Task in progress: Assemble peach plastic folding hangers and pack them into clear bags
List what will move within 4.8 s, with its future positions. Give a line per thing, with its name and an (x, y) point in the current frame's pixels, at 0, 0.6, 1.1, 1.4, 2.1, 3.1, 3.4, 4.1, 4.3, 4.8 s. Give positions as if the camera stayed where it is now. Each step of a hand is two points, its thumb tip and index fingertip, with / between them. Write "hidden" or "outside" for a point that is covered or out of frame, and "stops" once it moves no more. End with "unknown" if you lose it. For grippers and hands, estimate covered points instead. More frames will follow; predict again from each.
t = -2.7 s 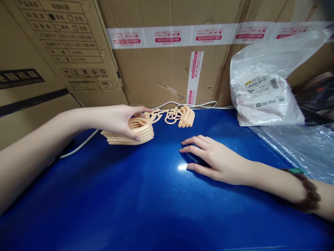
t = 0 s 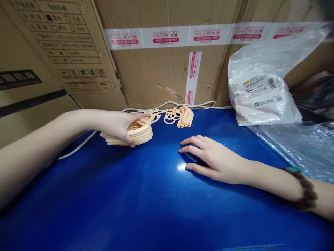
left hand: (136, 143)/(148, 115) (135, 144)/(147, 116) (135, 143)/(147, 116) (134, 143)/(147, 116) (110, 135)/(102, 105) (114, 143)/(104, 146) (114, 142)/(106, 143) (113, 140)/(109, 138) (114, 140)/(109, 139) (110, 137)/(110, 137)

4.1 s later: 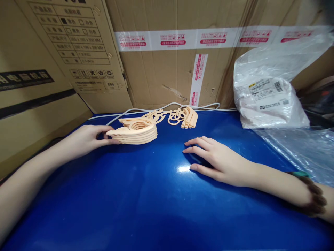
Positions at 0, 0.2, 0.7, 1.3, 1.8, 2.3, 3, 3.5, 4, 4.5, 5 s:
peach plastic hanger hook: (173, 121) (173, 121) (173, 121) (173, 121) (173, 121) (173, 121) (173, 121) (173, 121) (169, 120) (168, 136) (176, 146)
left hand: (122, 138)/(117, 136) (123, 138)/(117, 137) (120, 135)/(118, 135) (117, 135)/(115, 133) (104, 116)/(105, 110) (179, 167)/(180, 148) (179, 164)/(182, 147) (176, 164)/(179, 147) (175, 164)/(178, 147) (173, 160)/(174, 153) (173, 160)/(181, 152)
right hand: (191, 168)/(184, 155) (191, 168)/(184, 155) (192, 168)/(184, 154) (192, 167)/(184, 155) (193, 168)/(184, 155) (195, 157)/(188, 149) (194, 156)/(189, 148) (191, 127)/(188, 126) (172, 120)/(175, 122) (176, 142)/(176, 143) (186, 155)/(187, 157)

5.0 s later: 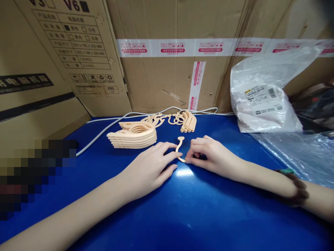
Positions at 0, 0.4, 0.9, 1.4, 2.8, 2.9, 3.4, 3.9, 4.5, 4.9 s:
peach plastic hanger hook: (177, 151) (178, 151) (177, 153) (177, 153) (177, 153) (177, 153) (178, 153) (195, 147) (193, 135) (192, 136)
peach plastic hanger arm: (195, 121) (195, 121) (195, 121) (193, 120) (182, 159) (178, 160) (163, 157) (162, 156) (164, 159) (164, 163)
left hand: (174, 165)/(182, 157) (175, 166)/(182, 157) (175, 165)/(182, 157) (175, 166)/(181, 158) (179, 154)/(186, 143) (177, 150)/(185, 145) (176, 156)/(170, 156) (172, 156)/(167, 158) (176, 159)/(175, 157) (174, 163)/(171, 166)
right hand: (187, 160)/(187, 162) (187, 162)/(188, 163) (190, 114)/(196, 114) (186, 117)/(192, 120) (178, 157)/(187, 154) (184, 143)/(188, 143) (186, 148)/(180, 146) (188, 142)/(187, 143) (183, 141)/(185, 146) (185, 144)/(183, 145)

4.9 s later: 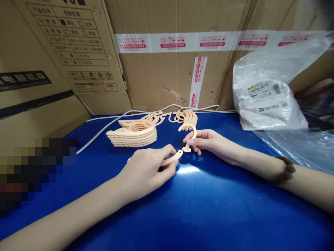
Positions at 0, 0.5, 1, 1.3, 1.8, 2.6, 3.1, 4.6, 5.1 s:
peach plastic hanger hook: (194, 135) (192, 135) (191, 135) (190, 137) (192, 141) (192, 143) (192, 146) (193, 144) (186, 147)
peach plastic hanger arm: (164, 162) (165, 163) (169, 160) (171, 160) (171, 163) (170, 164) (168, 168) (166, 163) (165, 184)
left hand: (175, 162)/(171, 166) (176, 162)/(165, 169) (178, 161)/(171, 168) (179, 160)/(173, 167) (180, 164)/(175, 167) (177, 164)/(170, 167) (178, 168)/(167, 172) (175, 163)/(171, 161) (187, 170)/(186, 172)
right hand: (186, 143)/(183, 144) (186, 144)/(182, 131) (186, 144)/(183, 132) (186, 145)/(182, 133) (186, 149)/(180, 133) (185, 152)/(179, 136) (188, 153)/(176, 137) (184, 151)/(181, 139) (188, 130)/(187, 132)

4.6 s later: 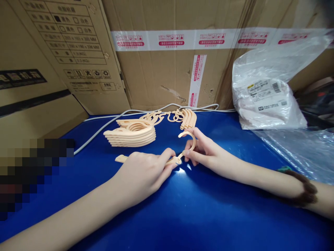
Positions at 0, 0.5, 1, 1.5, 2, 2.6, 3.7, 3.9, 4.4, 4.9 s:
peach plastic hanger hook: (193, 144) (185, 147) (178, 142) (179, 142) (172, 139) (172, 139) (171, 142) (171, 142) (175, 141) (176, 141)
peach plastic hanger arm: (165, 163) (163, 186) (156, 179) (157, 181) (154, 177) (156, 177) stops
peach plastic hanger arm: (194, 118) (194, 118) (193, 118) (193, 118) (202, 120) (195, 142) (195, 152) (196, 152) (194, 162) (190, 166)
left hand: (174, 164)/(169, 162) (186, 171)/(185, 173) (179, 154)/(183, 165) (181, 157)/(186, 162) (175, 152)/(180, 153) (174, 152)/(180, 153) (180, 154)/(179, 156) (180, 155)/(179, 156) (178, 155)/(183, 153) (176, 151)/(181, 151)
right hand: (183, 151)/(179, 139) (187, 129)/(186, 131) (187, 118)/(195, 118) (188, 118)/(193, 117) (200, 119)/(198, 115) (195, 143)/(189, 150) (197, 160)/(185, 150) (195, 159)/(188, 153) (195, 167)/(187, 165) (191, 170)/(183, 163)

